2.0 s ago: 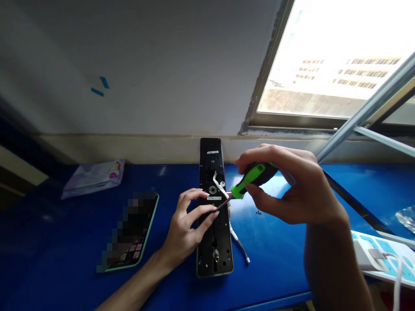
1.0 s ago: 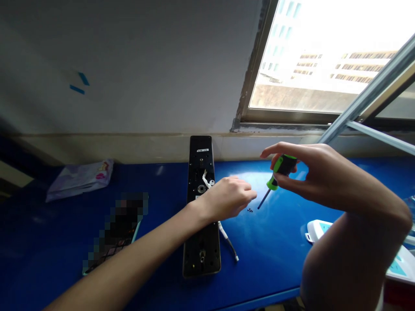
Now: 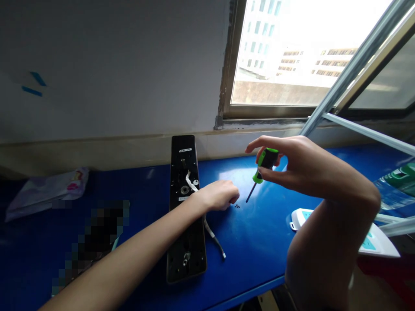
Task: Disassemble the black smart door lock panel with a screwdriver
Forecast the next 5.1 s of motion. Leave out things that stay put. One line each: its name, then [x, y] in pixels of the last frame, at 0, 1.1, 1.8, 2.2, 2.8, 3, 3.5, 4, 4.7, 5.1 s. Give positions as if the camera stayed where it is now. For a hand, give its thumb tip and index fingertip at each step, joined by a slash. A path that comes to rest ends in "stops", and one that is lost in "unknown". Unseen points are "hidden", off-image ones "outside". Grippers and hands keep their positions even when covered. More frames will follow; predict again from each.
green and black screwdriver: [262, 170] [259, 171] [211, 168] [209, 177] [156, 213] [155, 213] [150, 219] [154, 227] [160, 229] [160, 225]
left hand: [226, 202]/[230, 208] [228, 192]/[230, 199] [169, 205]/[171, 187] [168, 206]/[170, 186] [157, 232]/[174, 233] [157, 233]/[175, 232] [158, 236]/[173, 238] [179, 260]/[190, 217] [183, 251]/[189, 222] [182, 252]/[191, 212]
right hand: [260, 171]/[245, 156] [255, 173]/[241, 158] [206, 170]/[207, 165] [207, 177]/[206, 173] [148, 220]/[153, 209] [144, 220]/[151, 210] [140, 225]/[145, 217] [113, 244]/[146, 240] [135, 232]/[128, 230] [153, 235]/[112, 231]

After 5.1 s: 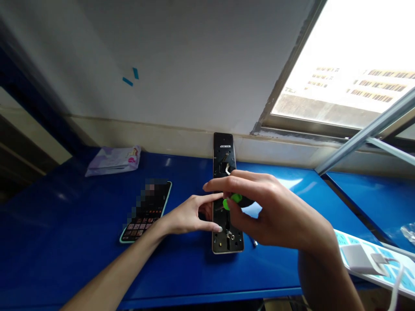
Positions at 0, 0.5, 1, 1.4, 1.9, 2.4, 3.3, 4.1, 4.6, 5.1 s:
green and black screwdriver: [235, 200] [234, 195] [238, 190] [238, 194] [240, 190] [241, 187] [242, 188] [242, 190] [245, 191] [243, 193]
left hand: [221, 234]/[226, 203] [221, 235]/[227, 206] [221, 235]/[228, 202] [222, 235]/[228, 205] [221, 235]/[228, 204] [221, 235]/[227, 203] [222, 235]/[228, 200] [221, 233]/[226, 200] [213, 223]/[210, 195] [210, 223]/[200, 197]
right hand: [228, 206]/[201, 195] [231, 202]/[207, 184] [234, 196]/[213, 179] [233, 193]/[213, 182] [235, 193]/[213, 180] [238, 191]/[217, 171] [231, 187]/[223, 180] [239, 195]/[219, 176] [226, 208]/[222, 186] [225, 197]/[221, 188]

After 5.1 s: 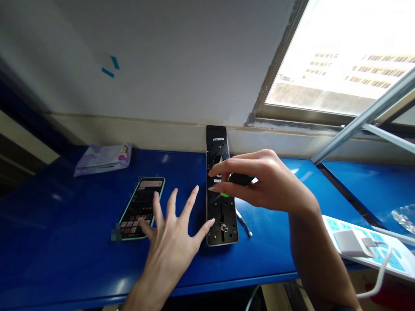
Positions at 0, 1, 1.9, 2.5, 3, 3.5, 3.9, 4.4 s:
right hand: [212, 190]/[209, 181] [211, 190]/[204, 171] [214, 187]/[207, 170] [214, 189]/[207, 171] [214, 188]/[207, 170] [221, 180]/[204, 169] [221, 180]/[205, 170] [216, 184]/[207, 173]

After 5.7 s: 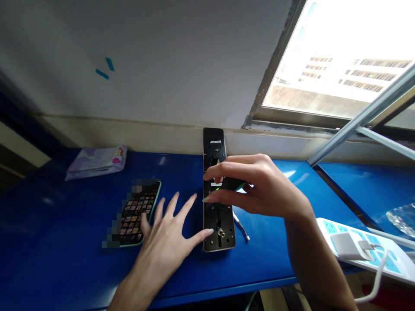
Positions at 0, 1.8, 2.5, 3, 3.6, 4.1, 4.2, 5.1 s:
green and black screwdriver: [228, 188] [229, 187] [227, 189] [225, 185] [252, 179] [298, 171] [302, 172] [304, 174]
right hand: [205, 202]/[205, 184] [212, 195]/[203, 188] [222, 193]/[197, 177] [215, 189]/[201, 173] [249, 176]/[230, 162] [294, 170]/[278, 157] [299, 170]/[282, 157] [298, 171]/[283, 158]

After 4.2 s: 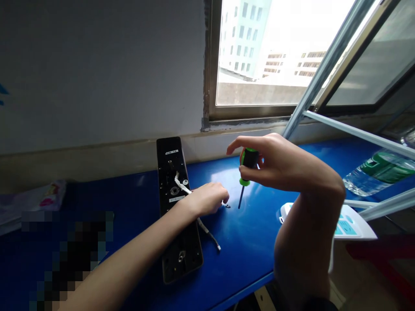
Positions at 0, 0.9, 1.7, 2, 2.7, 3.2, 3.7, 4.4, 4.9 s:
green and black screwdriver: [246, 171] [243, 174] [218, 184] [219, 184] [216, 183] [213, 184] stops
left hand: [219, 202]/[226, 206] [206, 197]/[212, 182] [131, 244]/[125, 222] [133, 242]/[125, 220] [139, 241]/[140, 218] [133, 225]/[133, 209] [141, 225]/[140, 209] [141, 223]/[140, 207] [144, 224]/[143, 208]
right hand: [243, 169]/[227, 159] [237, 172]/[222, 162] [213, 187]/[196, 176] [213, 187]/[198, 176] [210, 186]/[194, 175] [209, 185]/[194, 175] [208, 186]/[192, 176] stops

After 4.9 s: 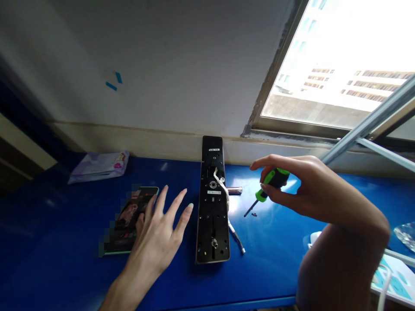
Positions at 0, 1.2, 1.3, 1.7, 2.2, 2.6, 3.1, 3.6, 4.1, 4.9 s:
green and black screwdriver: [268, 187] [261, 181] [262, 182] [262, 181] [241, 193] [219, 220] [209, 243] [207, 274] [210, 265] [219, 251]
left hand: [189, 204]/[184, 190] [185, 199]/[180, 186] [185, 199]/[180, 187] [189, 202]/[185, 189] [201, 206]/[204, 188] [201, 220]/[206, 200] [190, 252]/[208, 242] [206, 262]/[214, 228] stops
right hand: [263, 187]/[249, 175] [257, 182]/[245, 170] [257, 182]/[246, 170] [256, 181]/[247, 169] [236, 197]/[226, 185] [209, 227]/[200, 219] [191, 245]/[203, 241] [207, 272]/[172, 253] [202, 265]/[173, 240] [203, 245]/[195, 232]

